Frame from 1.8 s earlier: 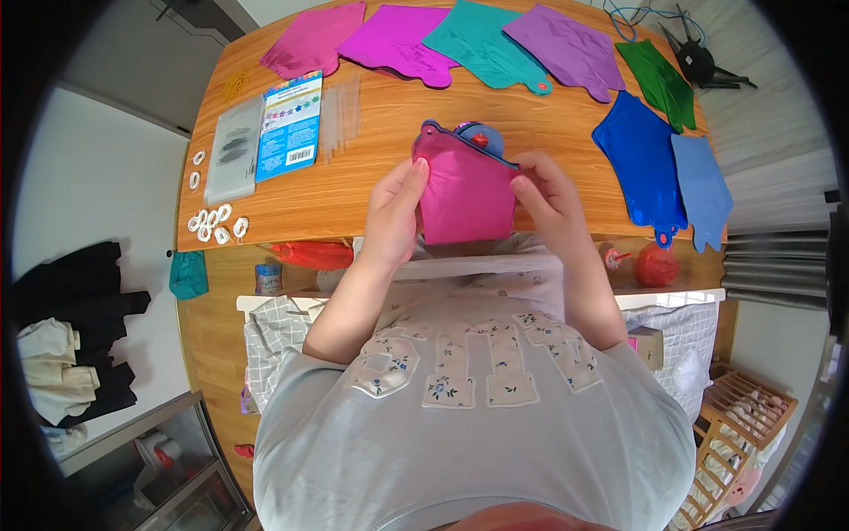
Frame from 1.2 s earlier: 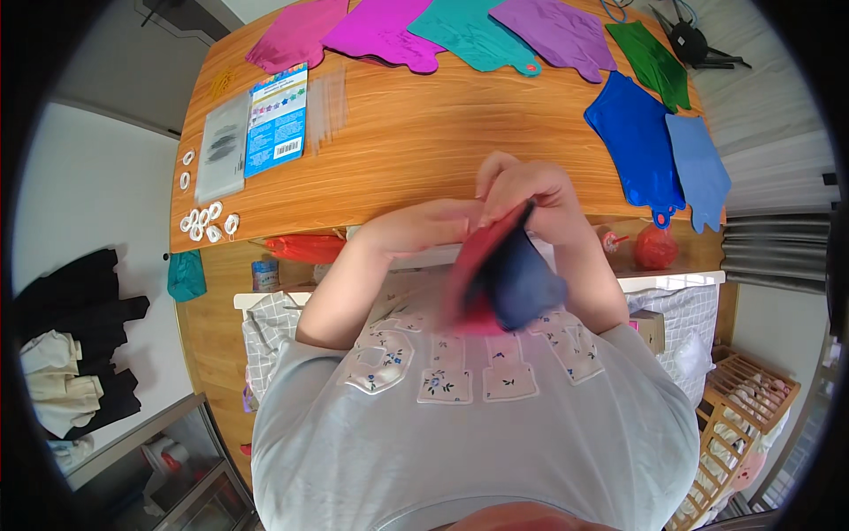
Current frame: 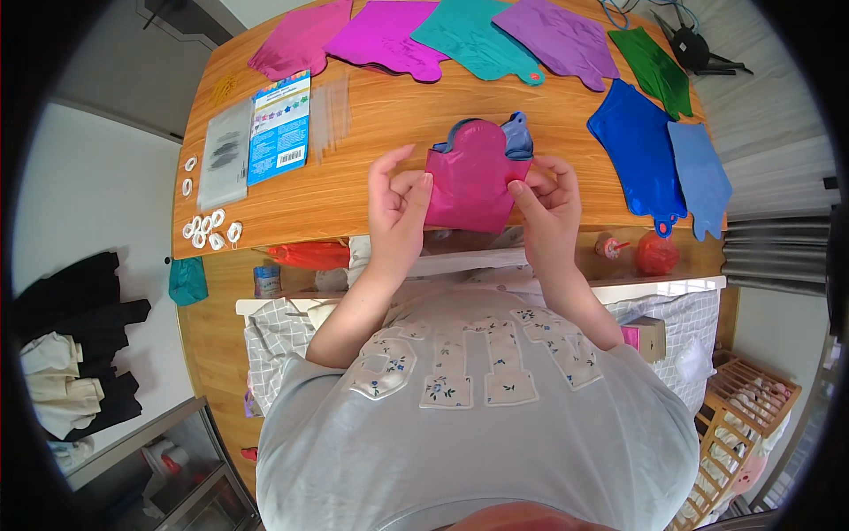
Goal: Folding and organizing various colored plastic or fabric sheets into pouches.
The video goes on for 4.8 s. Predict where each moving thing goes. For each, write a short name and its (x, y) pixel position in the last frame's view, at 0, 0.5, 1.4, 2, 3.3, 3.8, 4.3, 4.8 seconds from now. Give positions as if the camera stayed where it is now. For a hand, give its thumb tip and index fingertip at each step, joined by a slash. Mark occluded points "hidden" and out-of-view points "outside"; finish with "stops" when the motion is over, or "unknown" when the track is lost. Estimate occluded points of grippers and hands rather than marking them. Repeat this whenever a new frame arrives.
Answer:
folded pink and blue foil balloon stack: (476, 177) (474, 190) (481, 190) (485, 237) (466, 192) stops
left hand: (425, 181)/(414, 158) (427, 183)/(438, 176) (432, 198)/(426, 175) (449, 200)/(457, 160) (421, 191)/(422, 173) (419, 191)/(404, 184) (418, 193)/(401, 187) (420, 200)/(414, 190)
right hand: (514, 183)/(528, 163) (516, 193)/(521, 162) (516, 189)/(521, 168) (501, 204)/(488, 184) (510, 194)/(514, 175) (505, 199)/(515, 186) (502, 209)/(510, 194) (506, 204)/(506, 186)

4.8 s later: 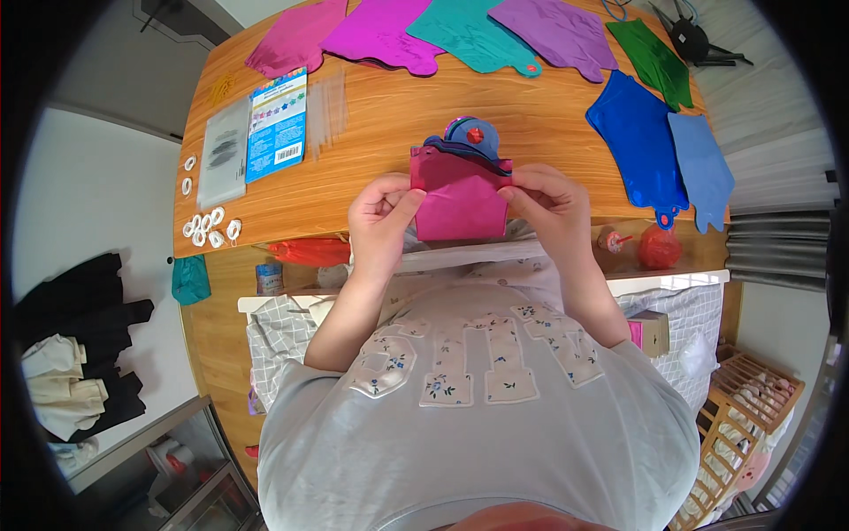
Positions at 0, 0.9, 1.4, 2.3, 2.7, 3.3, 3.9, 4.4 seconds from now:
folded pink and blue foil balloon stack: (460, 186) (460, 188) (460, 188) (459, 188) (461, 200) (470, 248) (478, 298) (478, 300)
left hand: (417, 194)/(411, 184) (418, 192)/(410, 183) (418, 192)/(410, 181) (414, 190)/(415, 167) (415, 204)/(415, 180) (420, 237)/(424, 222) (430, 264)/(437, 262) (431, 267)/(444, 264)
right hand: (503, 197)/(503, 178) (508, 194)/(511, 181) (506, 197)/(498, 187) (505, 201)/(511, 182) (505, 207)/(505, 189) (510, 231)/(505, 222) (517, 269)/(509, 262) (512, 272)/(506, 268)

